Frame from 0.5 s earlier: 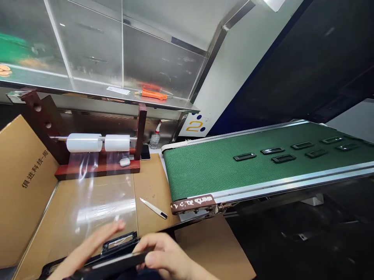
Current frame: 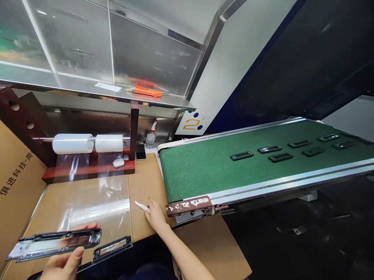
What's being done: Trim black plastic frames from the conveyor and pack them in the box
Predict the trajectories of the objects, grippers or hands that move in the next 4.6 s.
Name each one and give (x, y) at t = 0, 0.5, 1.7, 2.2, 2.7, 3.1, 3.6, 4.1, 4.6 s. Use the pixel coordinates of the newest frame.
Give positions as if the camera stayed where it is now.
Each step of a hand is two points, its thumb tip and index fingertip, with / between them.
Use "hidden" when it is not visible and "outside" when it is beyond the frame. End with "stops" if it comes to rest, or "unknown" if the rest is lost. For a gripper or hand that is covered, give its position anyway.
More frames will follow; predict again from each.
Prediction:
black plastic frame: (56, 244) (97, 219) (116, 230) (126, 221) (123, 227) (121, 231) (145, 233) (132, 227) (154, 202)
white utility knife: (144, 208) (160, 211) (179, 217) (192, 217) (187, 219) (187, 220) (190, 218) (195, 205) (195, 196)
left hand: (88, 235)/(88, 218) (120, 219)/(113, 203) (140, 232)/(129, 211) (151, 217)/(136, 202) unknown
right hand: (147, 211)/(145, 209) (168, 215)/(156, 200) (191, 222)/(175, 210) (200, 220)/(181, 207) (197, 222)/(180, 208) (196, 222)/(180, 208) (184, 216)/(176, 212) (186, 207)/(180, 210) (190, 192)/(183, 190)

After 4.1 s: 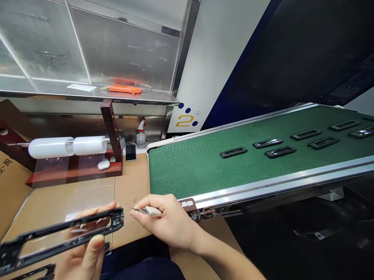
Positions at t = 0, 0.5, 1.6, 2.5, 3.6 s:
black plastic frame: (63, 237) (101, 208) (101, 219) (73, 242) (90, 239)
white utility knife: (150, 211) (156, 200) (156, 173) (136, 188) (136, 188)
left hand: (100, 227)/(91, 210) (102, 208)/(110, 198) (100, 217)/(112, 208) (66, 240)/(79, 247) (80, 223)/(90, 226)
right hand: (135, 214)/(131, 217) (148, 195)/(142, 193) (150, 181)/(150, 179) (112, 215)/(110, 197) (103, 241)/(103, 230)

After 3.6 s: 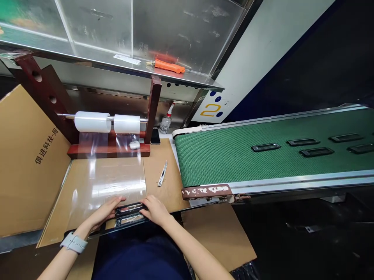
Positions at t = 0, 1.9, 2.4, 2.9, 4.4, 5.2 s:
black plastic frame: hidden (262, 34) hidden (139, 211) (141, 207) (102, 203)
right hand: (141, 211)/(139, 202) (289, 60)/(300, 27) unknown

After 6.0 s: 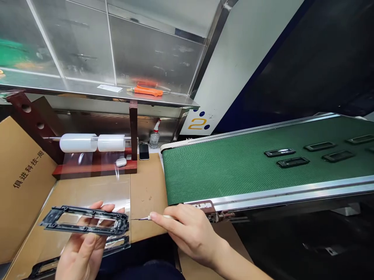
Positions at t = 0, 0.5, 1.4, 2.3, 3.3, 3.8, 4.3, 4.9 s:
black plastic frame: (85, 220) (97, 218) hidden (174, 198) (134, 203) (104, 202) (92, 201) (86, 208)
white utility knife: (153, 218) (166, 214) (194, 220) (212, 192) (150, 202) (147, 192) stops
left hand: (95, 224)/(94, 203) (106, 220)/(104, 200) unknown
right hand: (168, 222)/(151, 213) (179, 215)/(164, 210) (206, 219)/(182, 207) (227, 199)/(219, 203) (148, 192)/(145, 194) (151, 181)/(144, 178) (135, 193)/(138, 177) (89, 244)/(95, 196)

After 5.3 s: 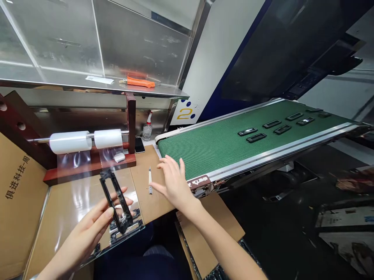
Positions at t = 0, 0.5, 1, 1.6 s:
black plastic frame: (116, 201) (100, 251) (84, 241) (82, 243)
left hand: (112, 203)/(121, 190) (92, 235)/(107, 242) (65, 231)/(74, 233) (63, 230)/(73, 234)
right hand: (152, 178)/(153, 166) (119, 232)/(113, 226) (96, 239)/(90, 231) (92, 242)/(87, 233)

